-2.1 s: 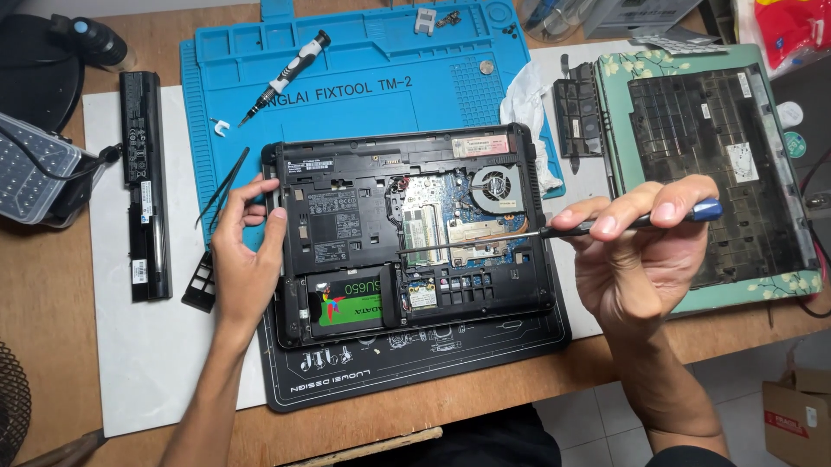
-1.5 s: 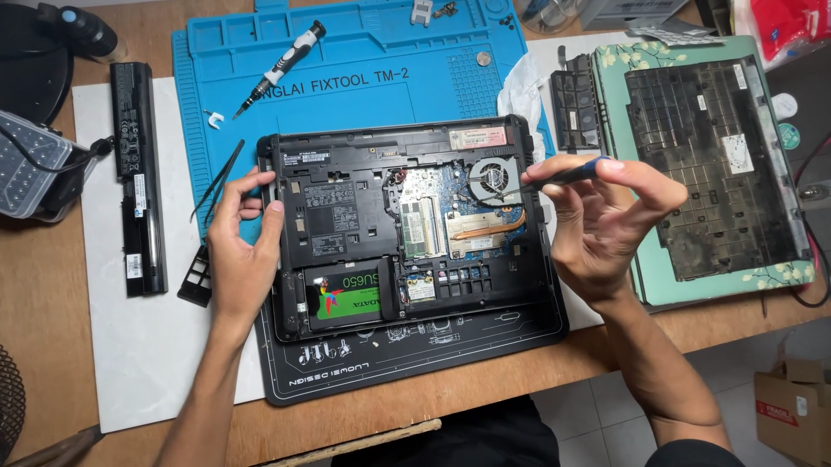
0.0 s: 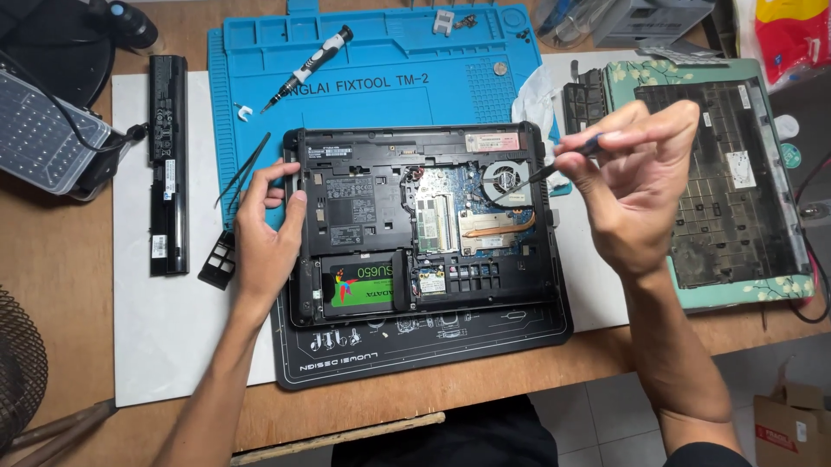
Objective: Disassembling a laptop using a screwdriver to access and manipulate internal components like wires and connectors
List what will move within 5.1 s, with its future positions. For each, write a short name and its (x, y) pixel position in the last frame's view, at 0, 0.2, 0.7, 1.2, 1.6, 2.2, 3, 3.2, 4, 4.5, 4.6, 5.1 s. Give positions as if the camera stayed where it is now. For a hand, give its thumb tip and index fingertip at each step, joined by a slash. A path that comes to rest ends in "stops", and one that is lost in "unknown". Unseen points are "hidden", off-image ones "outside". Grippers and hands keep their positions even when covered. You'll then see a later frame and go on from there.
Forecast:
long black screwdriver with blue cap: (552, 167) (554, 162) (543, 158) (598, 122) (582, 116) (481, 148) (371, 191) (353, 179) (331, 163) (320, 159) (337, 166) (321, 160)
left hand: (298, 194)/(299, 170) (298, 194)/(300, 170) (298, 194)/(299, 169) (278, 185)/(276, 158) (274, 180)/(271, 151) (274, 183)/(275, 150) (262, 196)/(261, 144) (262, 195)/(260, 145) (266, 191)/(265, 144) stops
right hand: (563, 159)/(617, 137) (554, 160)/(607, 136) (552, 167)/(601, 129) (625, 107)/(699, 71) (616, 94)/(691, 62) (518, 136)/(604, 140) (401, 199)/(466, 213) (380, 187)/(435, 198) (362, 180)/(384, 167) (348, 177)/(357, 165) (340, 181)/(364, 179) (343, 168)/(352, 168)

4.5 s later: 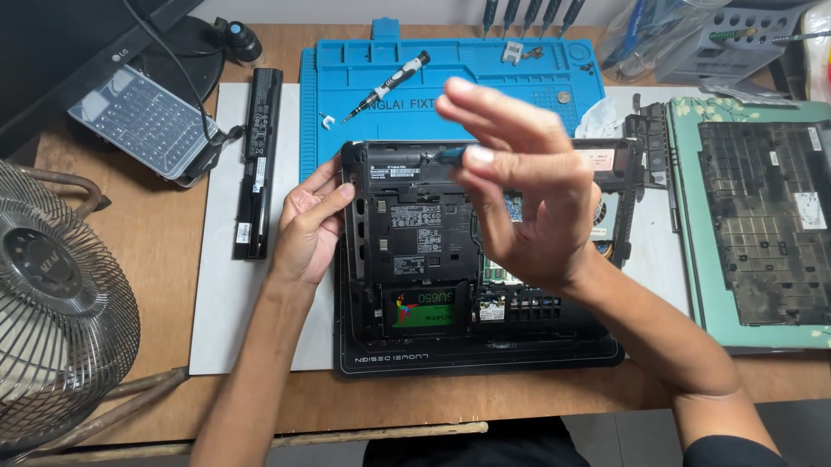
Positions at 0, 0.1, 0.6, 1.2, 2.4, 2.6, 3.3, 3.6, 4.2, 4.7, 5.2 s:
long black screwdriver with blue cap: (445, 156) (455, 163) (440, 158) (444, 142) (596, 124) (587, 127) (528, 170) (525, 171) (579, 125) (571, 136) (574, 147)
left hand: (351, 189)/(351, 150) (351, 189)/(350, 150) (352, 188)/(351, 149) (353, 187)/(352, 149) (359, 185)/(350, 158) (363, 187)/(354, 157) (442, 230)/(438, 194) (445, 227)/(452, 202) (495, 154)/(500, 157) (494, 163)/(500, 158) (506, 167)/(510, 161)
right hand: (461, 175)/(484, 161) (451, 178)/(483, 175) (451, 167)/(475, 164) (445, 156)/(479, 133) (621, 106)/(700, 72) (613, 107)/(685, 74) (552, 156)/(609, 129) (550, 157)/(613, 135) (609, 122)/(669, 100) (600, 129)/(664, 109) (598, 139)/(667, 130)

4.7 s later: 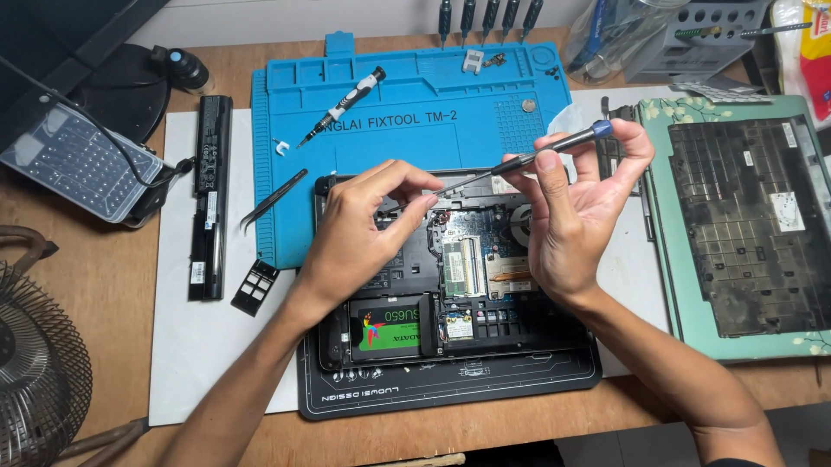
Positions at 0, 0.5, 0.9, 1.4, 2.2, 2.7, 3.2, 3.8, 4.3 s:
long black screwdriver with blue cap: (517, 162) (517, 177) (530, 171) (574, 143) (577, 147) (625, 223) (601, 226) (593, 231) (584, 231)
left hand: (434, 198)/(441, 192) (447, 201)/(451, 196) (440, 193)/(444, 189) (422, 173)/(421, 173) (431, 180)/(431, 180) (471, 212)/(470, 171) (456, 199)/(456, 161) (406, 168)/(418, 146) (380, 154)/(398, 140)
right hand: (546, 155)/(610, 130) (540, 169)/(610, 157) (557, 164)/(631, 154) (636, 133)/(724, 123) (632, 131)/(733, 117) (622, 226)/(692, 218) (593, 232)/(651, 223) (589, 224)/(659, 213) (586, 209)/(665, 212)

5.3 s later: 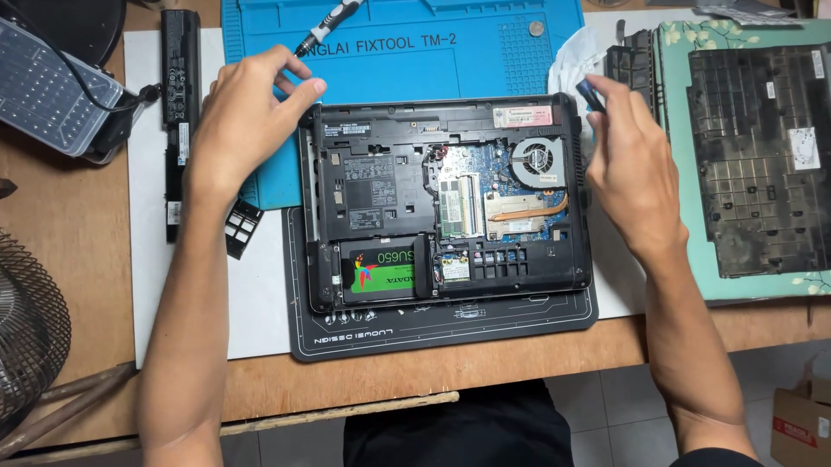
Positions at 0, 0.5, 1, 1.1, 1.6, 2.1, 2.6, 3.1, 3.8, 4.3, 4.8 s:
black laptop with exposed internals: (443, 202) (445, 206) (447, 207) (447, 206) (450, 195) (457, 201) (447, 184) (444, 208) (440, 154) stops
long black screwdriver with blue cap: (591, 99) (593, 137) (591, 137) (592, 136) (629, 140) (654, 145) (672, 143) (679, 145) (634, 146) (608, 138) (603, 142)
left hand: (319, 83)/(308, 86) (337, 110)/(313, 128) (335, 112)/(302, 134) (336, 112)/(314, 137) (299, 68)/(325, 91) (288, 122)/(313, 72) (260, 115)/(260, 34) (256, 138)/(249, 50) (278, 67)/(273, 26) (288, 73)/(299, 42) (285, 82)/(308, 56)
right hand: (601, 118)/(597, 82) (575, 131)/(591, 162) (557, 134)/(584, 167) (558, 133)/(586, 168) (592, 124)/(597, 132) (616, 129)/(618, 118) (653, 92)/(649, 77) (666, 99)/(659, 83) (605, 98)/(609, 76) (571, 118)/(582, 94) (562, 128)/(578, 99)

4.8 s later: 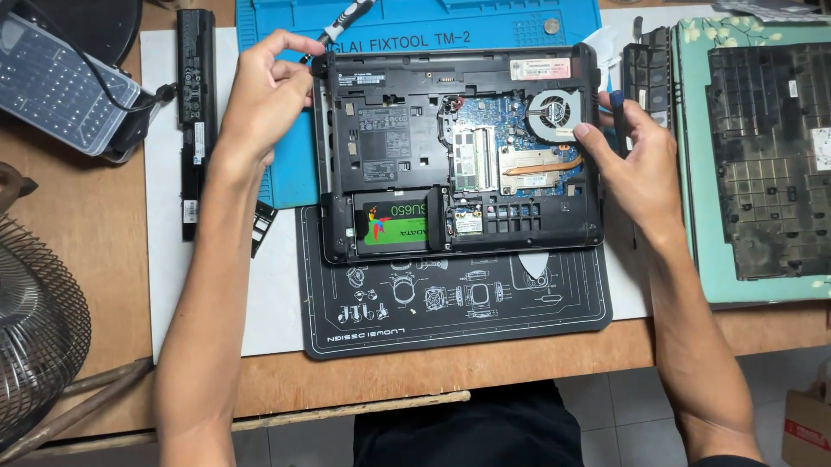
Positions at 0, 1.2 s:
long black screwdriver with blue cap: (622, 140) (544, 162)
left hand: (300, 79)/(324, 52) (389, 99)/(393, 69)
right hand: (580, 126)/(597, 96) (596, 144)/(600, 126)

